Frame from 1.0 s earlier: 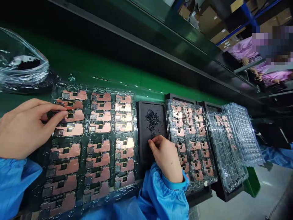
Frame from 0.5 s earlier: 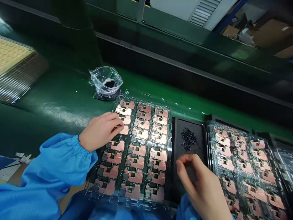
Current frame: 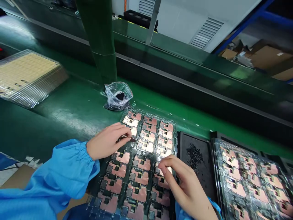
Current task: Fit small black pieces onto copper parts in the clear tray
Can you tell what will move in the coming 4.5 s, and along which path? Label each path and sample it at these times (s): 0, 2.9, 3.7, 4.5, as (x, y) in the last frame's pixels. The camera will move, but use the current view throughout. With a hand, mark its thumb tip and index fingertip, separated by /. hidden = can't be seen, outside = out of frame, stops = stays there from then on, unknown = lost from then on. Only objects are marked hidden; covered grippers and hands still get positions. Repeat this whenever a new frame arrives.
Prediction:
copper-covered circuit board: (121, 157) (121, 157) (118, 157) (139, 184)
right hand: (165, 168)/(160, 172) (202, 192)/(195, 190) (166, 192)/(162, 198) (151, 179)/(149, 182)

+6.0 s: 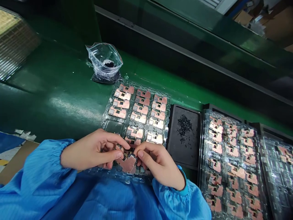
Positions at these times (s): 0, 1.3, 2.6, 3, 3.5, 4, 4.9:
copper-covered circuit board: (127, 161) (116, 128) (113, 127) stops
copper-covered circuit board: (111, 138) (111, 138) (128, 152) (128, 153) (128, 156) stops
left hand: (123, 153)/(130, 149) (109, 129)/(112, 127) (124, 151)/(134, 138) (123, 153)/(133, 141) (123, 154)/(133, 143) (124, 153)/(135, 143) (126, 157)/(133, 154)
right hand: (136, 151)/(133, 158) (175, 156)/(172, 157) (140, 150)/(139, 152) (136, 150)/(135, 149) (138, 152)/(135, 153) (139, 151)/(136, 152) (140, 151)/(136, 155)

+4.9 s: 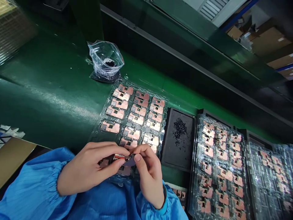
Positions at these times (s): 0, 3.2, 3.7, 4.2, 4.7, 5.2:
copper-covered circuit board: (125, 158) (186, 163) (176, 172) (105, 119) (103, 123) (111, 120)
black tray holding a phone frame: hidden hidden (86, 169) (69, 137) stops
right hand: (138, 153)/(133, 157) (196, 171)/(185, 158) (174, 185)/(177, 170) (104, 123)/(96, 116) (106, 124)/(97, 120) (103, 125)/(101, 121)

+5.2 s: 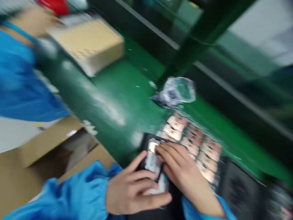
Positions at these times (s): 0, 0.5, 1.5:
copper-covered circuit board: (158, 150) (148, 148) (146, 145)
left hand: (149, 193)/(164, 200) (140, 188)/(156, 190) (142, 185)/(154, 184)
right hand: (156, 157)/(150, 148) (150, 152)/(144, 145) (149, 155)/(144, 142)

